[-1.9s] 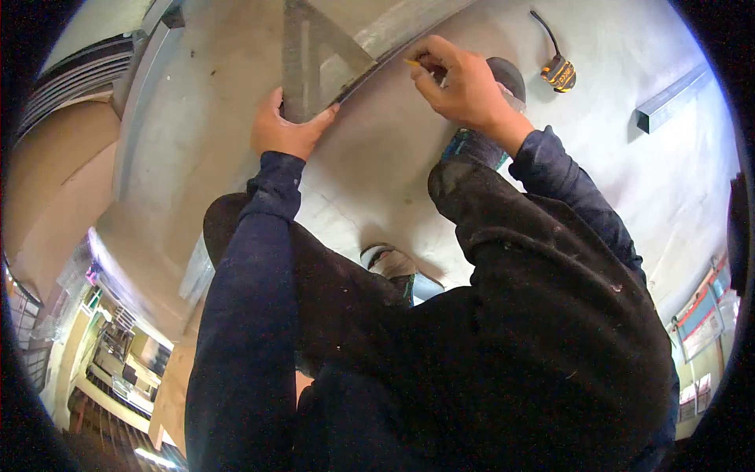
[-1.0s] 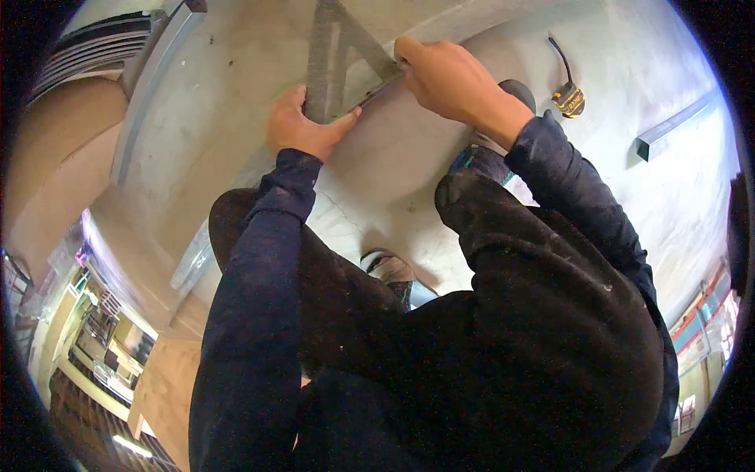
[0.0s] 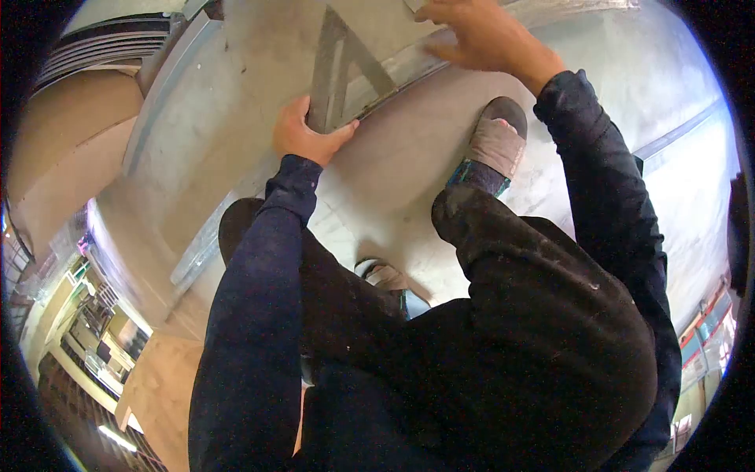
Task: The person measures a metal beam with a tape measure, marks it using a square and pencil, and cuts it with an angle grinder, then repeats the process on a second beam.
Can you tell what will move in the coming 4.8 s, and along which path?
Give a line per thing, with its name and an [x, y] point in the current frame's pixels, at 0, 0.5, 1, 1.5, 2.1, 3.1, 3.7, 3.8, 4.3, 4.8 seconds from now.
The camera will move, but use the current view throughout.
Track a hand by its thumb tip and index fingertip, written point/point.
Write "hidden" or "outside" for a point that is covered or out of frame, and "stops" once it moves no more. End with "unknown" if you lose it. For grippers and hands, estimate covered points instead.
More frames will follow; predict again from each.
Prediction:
metal triangular speed square: [344, 73] [324, 95] [341, 90] [352, 86] stops
small yellow marking pencil: hidden hidden hidden [452, 35] hidden [432, 127] [425, 95] [426, 97] [424, 99] [417, 98]
long gray square metal beam: [401, 68] [390, 77] [405, 83] [423, 76] [412, 76] stops
left hand: [352, 121]/[320, 101] [330, 147]/[301, 119] [349, 138]/[312, 111] [363, 133]/[325, 115] [363, 130]/[325, 114] [366, 129]/[326, 114] [362, 133]/[329, 114] stops
right hand: [435, 35]/[436, 17] [456, 64]/[440, 34] [462, 68]/[446, 43] [466, 68]/[453, 39] [453, 130]/[445, 117] [434, 133]/[435, 121] [430, 99]/[432, 92] [431, 101]/[431, 94] [429, 102]/[429, 96] [422, 104]/[423, 94]

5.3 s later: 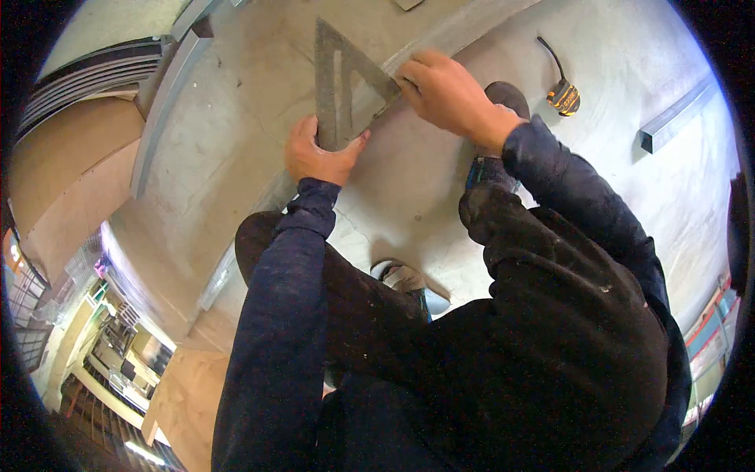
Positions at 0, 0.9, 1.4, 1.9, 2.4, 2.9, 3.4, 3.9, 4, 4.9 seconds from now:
metal triangular speed square: [348, 86] [349, 86] [341, 92] [342, 109] [311, 107] [300, 88] [269, 61] stops
small yellow marking pencil: hidden hidden [418, 22] [413, 31] [419, 98] [422, 157] [423, 203] stops
long gray square metal beam: [393, 68] [393, 68] [393, 68] [389, 88] [394, 104] [410, 115] [455, 80] [464, 59] [466, 52] [479, 65]
second long gray square metal beam: hidden hidden hidden [231, 223] [231, 223] [337, 119] [312, 76] [301, 75] stops
yellow and black tape measure: [564, 99] [564, 99] [564, 99] [564, 99] [564, 99] [564, 99] [564, 99] [563, 129] [535, 137] [430, 184]
orange corded angle grinder: hidden hidden hidden hidden hidden hidden [651, 266] [651, 266] [651, 266] [594, 256]
left hand: [363, 133]/[327, 123] [360, 131]/[325, 120] [355, 139]/[322, 127] [357, 160]/[322, 145] [358, 153]/[322, 143] [345, 135]/[298, 117] [310, 105]/[277, 83] [393, 129]/[378, 96] [412, 105]/[399, 72] [408, 126]/[392, 86]
right hand: [407, 88]/[410, 80] [421, 100]/[426, 97] [447, 48]/[421, 28] [455, 62]/[429, 38] [472, 76]/[447, 53] [484, 80]/[469, 67] [528, 111]/[531, 87] [558, 130]/[568, 118] [528, 145]/[533, 125] [586, 241]/[582, 242]

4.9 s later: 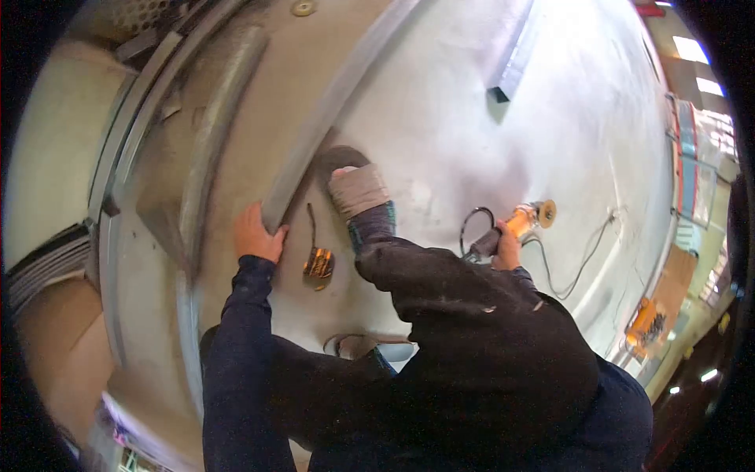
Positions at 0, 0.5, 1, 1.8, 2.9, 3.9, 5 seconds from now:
long gray square metal beam: [304, 147] [266, 204] [266, 204] [266, 204] [295, 163] stops
orange corded angle grinder: [514, 227] [475, 157] [381, 137] [371, 107] [387, 97] stops
left hand: [283, 228]/[254, 203] [467, 231]/[426, 177] [441, 208]/[427, 194] [352, 216]/[319, 179] [274, 235]/[248, 219] stops
right hand: [499, 220]/[500, 222] [465, 172]/[465, 165] [418, 113]/[372, 120] [375, 127]/[371, 81] [391, 127]/[383, 88] [391, 125]/[376, 80] [391, 122]/[382, 81]

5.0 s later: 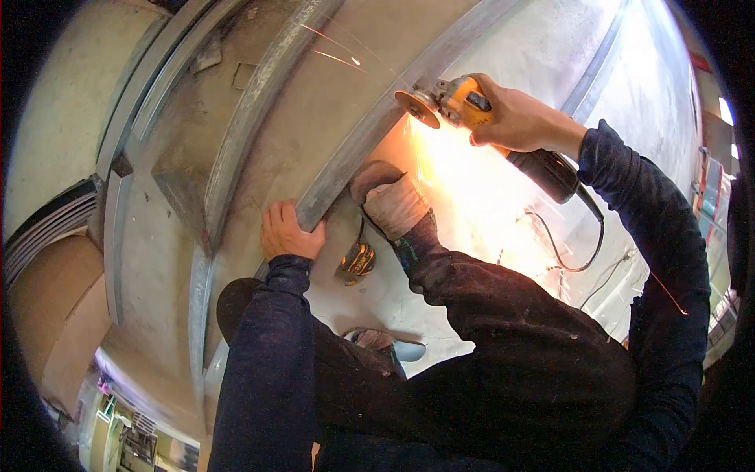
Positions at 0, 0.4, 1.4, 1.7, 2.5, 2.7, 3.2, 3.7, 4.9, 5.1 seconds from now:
long gray square metal beam: [352, 151] [351, 152] [347, 156] [346, 156] [343, 158] [343, 158] [343, 158] [339, 157] stops
orange corded angle grinder: [484, 114] [483, 113] [479, 108] [481, 110] [478, 107] [475, 104] [473, 101] [471, 100] stops
right hand: [477, 139]/[473, 88] [475, 136]/[475, 89] [473, 133]/[466, 84] [475, 132]/[470, 84] [469, 128]/[462, 80] [468, 127]/[465, 81] [464, 120]/[460, 73] [463, 123]/[459, 79] stops

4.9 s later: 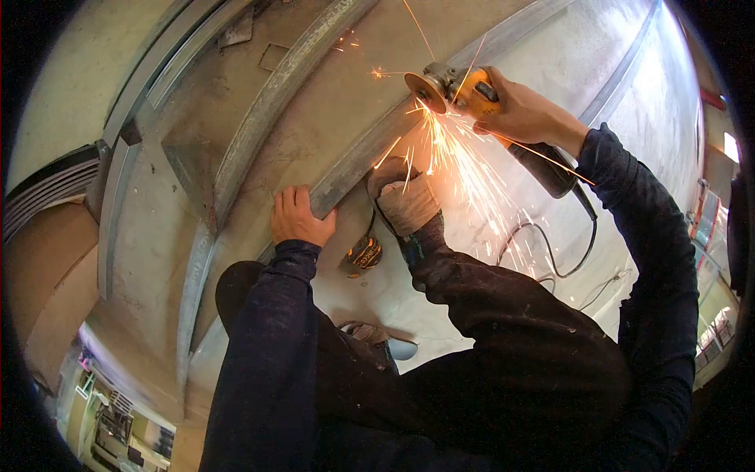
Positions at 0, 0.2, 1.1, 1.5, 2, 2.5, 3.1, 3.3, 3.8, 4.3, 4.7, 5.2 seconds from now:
orange corded angle grinder: [488, 104] [490, 105] [487, 103] [498, 99] [503, 108] [501, 114] [494, 118] [492, 114] [491, 112] [489, 110] [485, 106] [482, 104]
left hand: [329, 209]/[306, 189] [329, 207]/[306, 187] [329, 208]/[306, 186] [319, 210]/[294, 188] [318, 204]/[291, 177] [330, 199]/[301, 183] stops
right hand: [482, 127]/[481, 86] [480, 128]/[479, 90] [473, 124]/[474, 83] [486, 123]/[484, 69] [493, 133]/[488, 85] [491, 139]/[488, 89] [488, 145]/[480, 89] [486, 140]/[478, 83] [483, 135]/[478, 84] stops

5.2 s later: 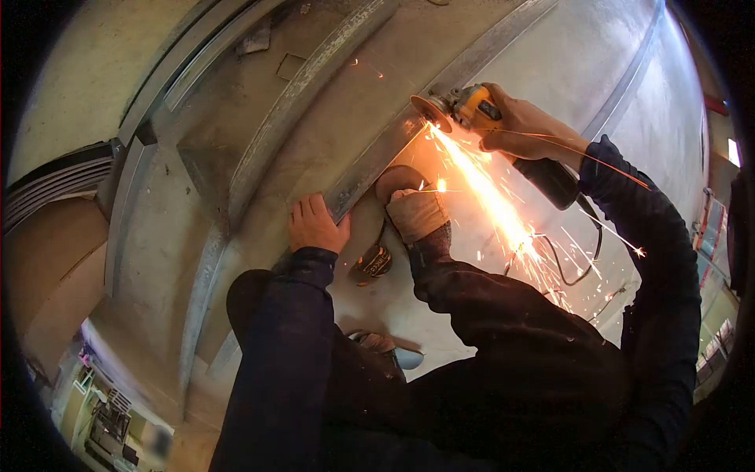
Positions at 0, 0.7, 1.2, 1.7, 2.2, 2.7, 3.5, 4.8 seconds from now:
orange corded angle grinder: [491, 119] [491, 118] [486, 114] [486, 113] [483, 110] [482, 109] [484, 101] [481, 123]
right hand: [487, 146]/[483, 101] [486, 141]/[478, 96] [479, 137]/[478, 99] [479, 133]/[477, 93] [477, 131]/[472, 94] [476, 128]/[473, 90] [469, 124]/[466, 82] [476, 149]/[468, 102]

